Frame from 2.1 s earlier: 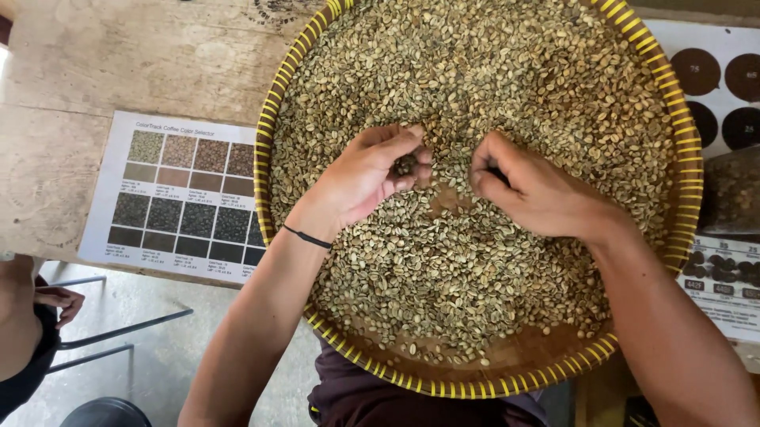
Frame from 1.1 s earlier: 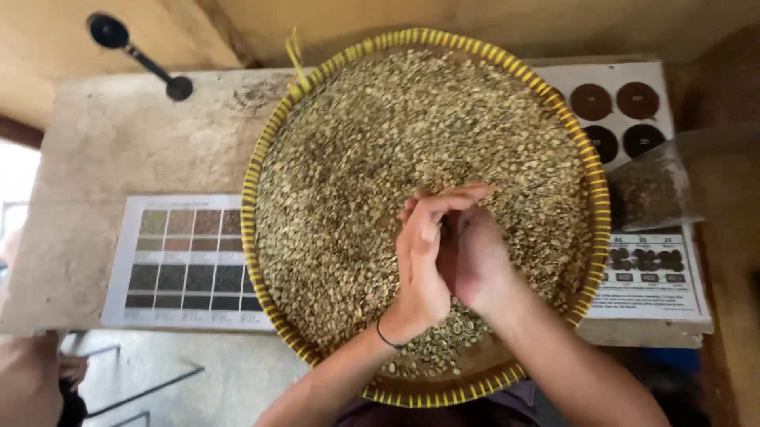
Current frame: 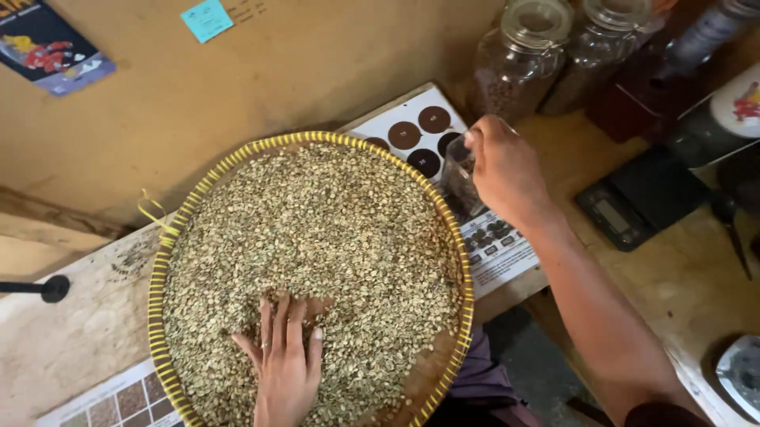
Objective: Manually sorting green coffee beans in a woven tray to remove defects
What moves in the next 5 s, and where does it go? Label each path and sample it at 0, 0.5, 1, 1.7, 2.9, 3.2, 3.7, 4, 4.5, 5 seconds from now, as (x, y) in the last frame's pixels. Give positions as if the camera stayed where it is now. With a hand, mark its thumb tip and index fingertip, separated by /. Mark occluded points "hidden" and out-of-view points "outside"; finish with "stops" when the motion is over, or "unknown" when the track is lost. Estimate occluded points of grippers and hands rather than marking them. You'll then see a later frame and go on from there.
left hand: (315, 332)/(303, 302) (347, 328)/(341, 295) (305, 331)/(272, 303) (265, 324)/(236, 300) (287, 324)/(251, 299) (279, 332)/(234, 320) (328, 271)/(285, 257) (372, 260)/(329, 228) (327, 310)/(331, 282) (269, 329)/(272, 321)
right hand: (475, 135)/(473, 145) (481, 157)/(457, 138) (338, 272)/(348, 215) (291, 349)/(266, 315) (350, 299)/(346, 298) (339, 319)/(334, 330) (335, 228)/(326, 226) (341, 219)/(334, 220) (323, 255)/(312, 256) (322, 261)/(310, 266)

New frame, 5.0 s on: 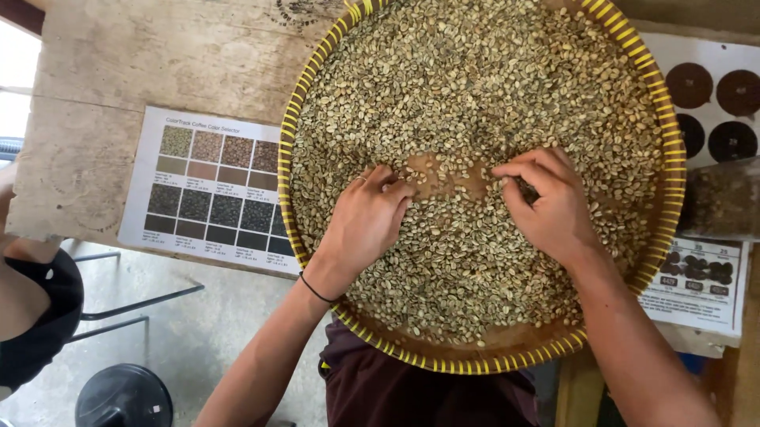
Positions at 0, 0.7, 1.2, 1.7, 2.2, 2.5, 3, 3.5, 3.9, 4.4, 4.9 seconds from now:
left hand: (406, 202)/(411, 196) (396, 204)/(402, 199) (408, 200)/(409, 193) (410, 200)/(405, 198) (402, 184)/(397, 186) (389, 148)/(387, 144) (455, 82)/(454, 90) (419, 80)/(429, 78) (431, 109)/(451, 108) (460, 151)/(468, 143) (458, 154)/(461, 150)
right hand: (511, 177)/(496, 173) (465, 207)/(462, 197) (474, 197)/(466, 191) (468, 179)/(461, 175) (453, 185)/(428, 169) (511, 206)/(495, 205) (500, 222)/(486, 211) (519, 121)/(508, 87) (491, 139)/(473, 117) (500, 143)/(487, 132) (500, 137)/(491, 127)

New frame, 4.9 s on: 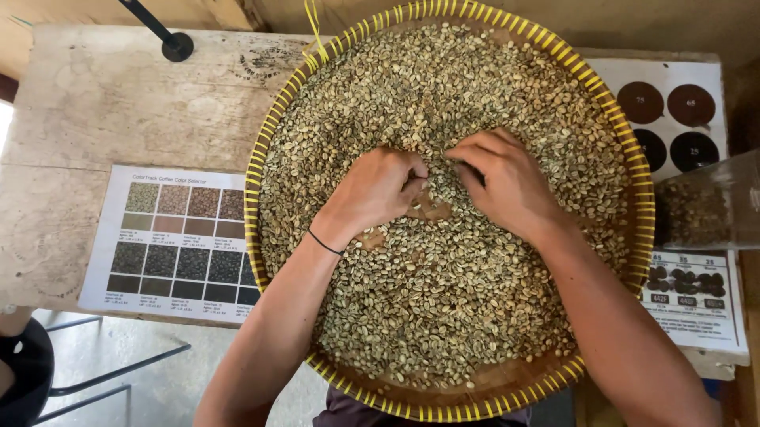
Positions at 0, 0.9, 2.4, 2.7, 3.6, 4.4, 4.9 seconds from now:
left hand: (420, 188)/(423, 183) (438, 175)/(437, 175) (433, 219)/(437, 218) (446, 195)/(451, 188) (451, 188)/(458, 186) (441, 188)/(446, 183) (431, 177)/(433, 176)
right hand: (460, 167)/(450, 159) (479, 179)/(475, 171) (498, 207)/(486, 212) (482, 187)/(479, 181) (486, 181)/(482, 174) (474, 185)/(467, 181) (477, 165)/(468, 159)

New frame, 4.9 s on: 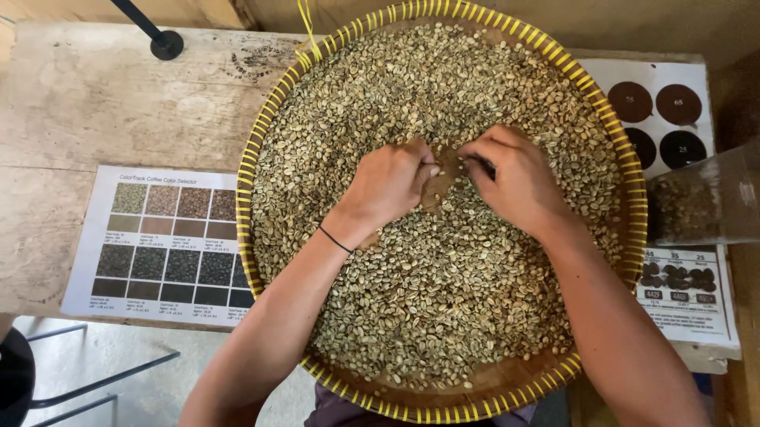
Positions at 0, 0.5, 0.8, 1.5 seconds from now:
left hand: (425, 175)/(427, 174) (421, 167)/(424, 170) (426, 167)/(429, 174) (439, 155)/(451, 169)
right hand: (472, 162)/(462, 156) (470, 160)/(463, 155) (471, 156)/(463, 148) (455, 165)/(457, 162)

